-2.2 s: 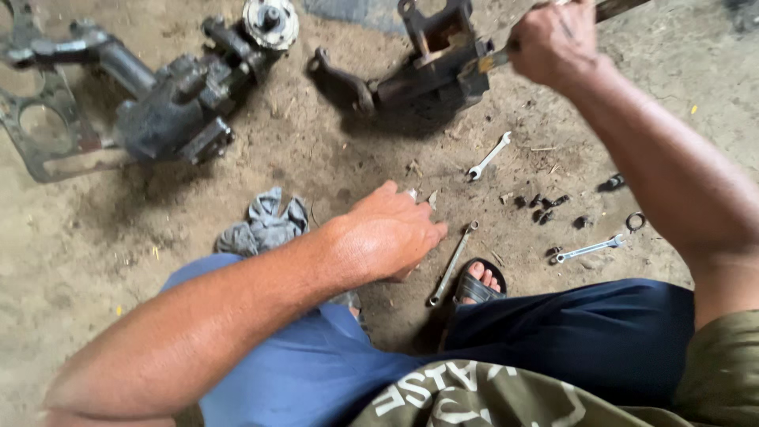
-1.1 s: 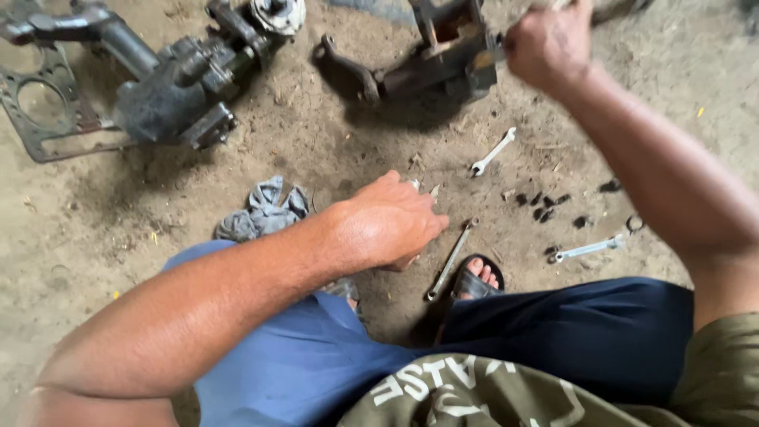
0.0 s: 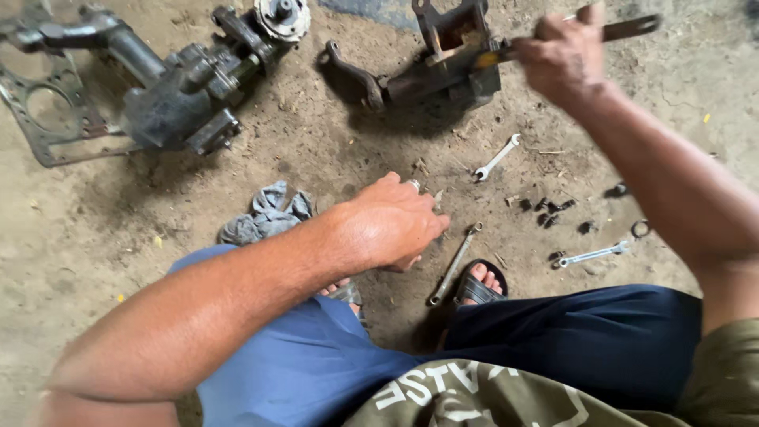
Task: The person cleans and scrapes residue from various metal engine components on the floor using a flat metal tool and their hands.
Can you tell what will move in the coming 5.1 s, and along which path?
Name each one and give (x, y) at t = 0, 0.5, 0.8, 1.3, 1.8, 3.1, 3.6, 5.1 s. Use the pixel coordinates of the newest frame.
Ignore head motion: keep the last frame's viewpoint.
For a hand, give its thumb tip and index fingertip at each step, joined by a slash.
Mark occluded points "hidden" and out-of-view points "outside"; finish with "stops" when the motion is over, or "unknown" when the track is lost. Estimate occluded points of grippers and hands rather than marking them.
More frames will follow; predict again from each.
flat metal scraper with yellow tip: (569, 39) (558, 39) (556, 37) (539, 50) (539, 52) (555, 47) (554, 58) (500, 146)
right hand: (514, 50)/(516, 62) (512, 45)/(511, 55) (497, 50)/(501, 59) (488, 51)/(502, 64) (500, 52)/(510, 53) (489, 53)/(489, 64) (487, 58)/(493, 62) (475, 126)/(474, 99)

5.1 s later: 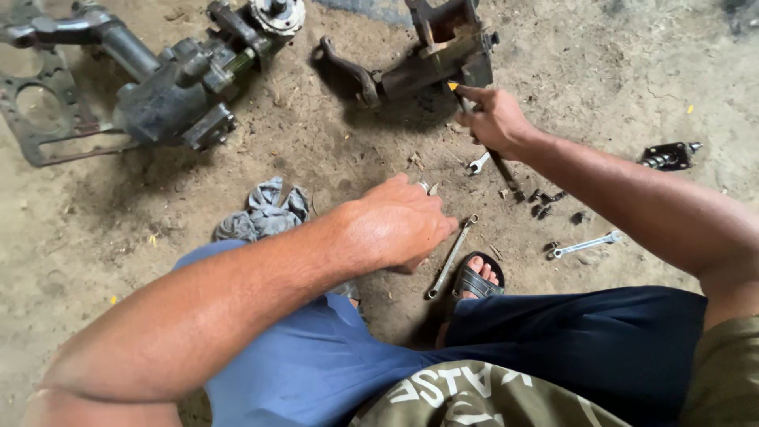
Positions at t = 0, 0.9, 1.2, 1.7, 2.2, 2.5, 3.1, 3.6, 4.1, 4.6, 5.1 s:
flat metal scraper with yellow tip: (486, 140) (410, 163) (409, 167) (411, 139) (407, 145) (380, 166) (419, 161) (430, 156) (438, 157) (399, 171) (391, 183)
rusty gearbox housing with bracket and arm: (436, 61) (430, 81) (418, 80) (429, 53) (435, 59) (431, 61) (421, 65) (427, 60) (430, 62) (427, 74) (425, 70)
left hand: (407, 252)/(429, 234) (423, 72)/(425, 54) (416, 68)/(410, 49) (406, 65)/(408, 51) (404, 64)/(410, 52) (402, 64)/(407, 52) (400, 62)/(402, 48) (392, 68)/(398, 56) (393, 59)/(402, 49) (392, 61)/(400, 54) (394, 56)/(397, 48)
right hand: (461, 121)/(458, 95) (427, 120)/(432, 114) (419, 120)/(423, 115) (418, 112)/(427, 96) (411, 110)/(415, 90) (386, 132)/(394, 114) (414, 145)/(407, 118) (416, 148)/(414, 122) (428, 154)/(435, 129) (402, 152)/(396, 146) (411, 147)/(413, 140)

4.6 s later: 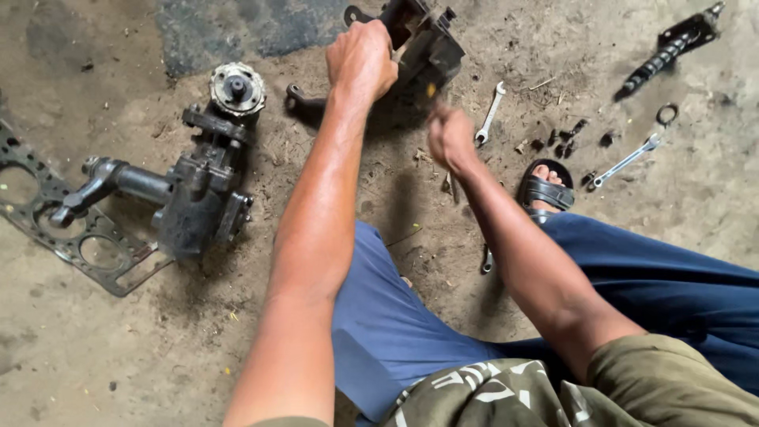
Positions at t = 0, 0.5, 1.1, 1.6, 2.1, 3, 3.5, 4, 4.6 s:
flat metal scraper with yellow tip: (444, 142) (443, 156) (436, 131) (440, 137) (454, 125) (434, 123) (432, 128) (413, 154) (409, 134)
rusty gearbox housing with bracket and arm: (415, 57) (410, 56) (410, 61) (411, 63) (409, 51) (405, 53) (400, 59) (398, 59) (373, 41)
left hand: (381, 63)/(384, 52) (380, 58)/(379, 50) (384, 65)/(387, 48) (388, 64)/(390, 50) (382, 61)/(384, 44) (381, 54)/(378, 43) (377, 64)/(374, 51) (377, 67)/(373, 51) (315, 72)/(317, 63)
right hand: (436, 125)/(428, 123) (441, 116)/(440, 108) (444, 98)/(444, 89) (444, 94)/(439, 95) (462, 86)/(454, 91) (431, 85)/(445, 64) (425, 93)/(435, 71) (398, 127)/(401, 98) (397, 104)/(392, 84)

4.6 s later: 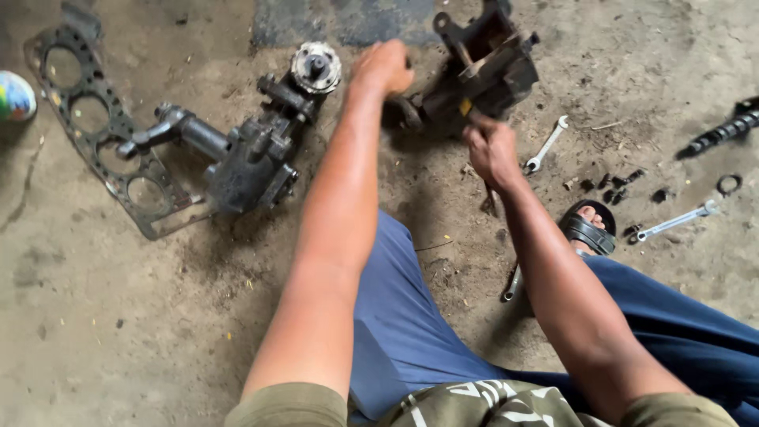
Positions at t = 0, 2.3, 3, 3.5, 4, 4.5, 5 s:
flat metal scraper with yellow tip: (479, 155) (406, 139) (423, 124) (432, 112) (455, 108) (461, 138) (457, 114)
right hand: (476, 124)/(476, 104) (407, 128)/(407, 131) (428, 108)/(427, 110) (441, 98)/(440, 104) (452, 98)/(449, 101) (457, 100)/(457, 105) (454, 101)/(451, 106)

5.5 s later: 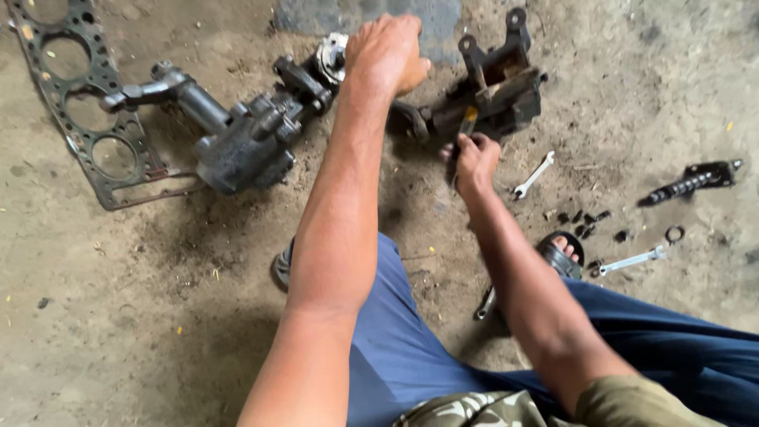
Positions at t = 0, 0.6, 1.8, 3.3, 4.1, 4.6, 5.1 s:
flat metal scraper with yellow tip: (461, 147) (467, 126) (432, 158) (463, 155) (461, 152) (429, 165) (426, 138)
left hand: (417, 66)/(407, 45) (420, 66)/(410, 44) (426, 65)/(418, 34) (437, 62)/(429, 26) (437, 68)/(426, 40) (450, 62)/(439, 30) (459, 36)/outside
right hand: (459, 133)/(456, 136) (465, 122)/(458, 124) (442, 140)/(437, 141) (463, 132)/(475, 135) (461, 131)/(464, 137) (438, 139)/(434, 144) (445, 112)/(437, 118)

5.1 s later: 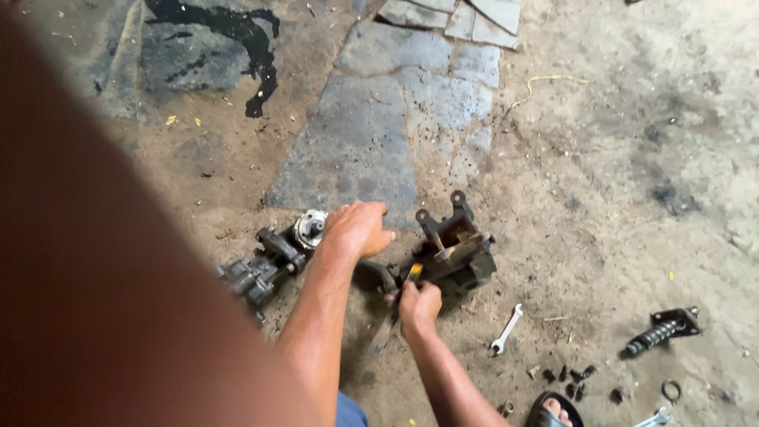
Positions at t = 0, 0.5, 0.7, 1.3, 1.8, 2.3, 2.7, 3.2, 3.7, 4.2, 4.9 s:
flat metal scraper with yellow tip: (396, 308) (397, 304) (399, 293) (401, 285) (435, 354) (414, 312) (449, 231) (396, 308) (387, 309) (389, 303) (387, 302)
left hand: (390, 238)/(380, 214) (393, 240)/(383, 216) (395, 234)/(386, 209) (396, 219)/(389, 198) (398, 209)/(391, 188) (395, 227)/(390, 204) (397, 225)/(388, 210) (393, 233)/(385, 215) stops
right hand: (407, 286)/(403, 291) (406, 283)/(408, 287) (413, 273)/(414, 280) (408, 275)/(408, 286) (431, 339)/(441, 348) (415, 297)/(417, 279) (439, 266)/(432, 239) (397, 306)/(400, 288) (394, 290)/(395, 284) (395, 292)/(397, 284) (398, 284)/(402, 275)

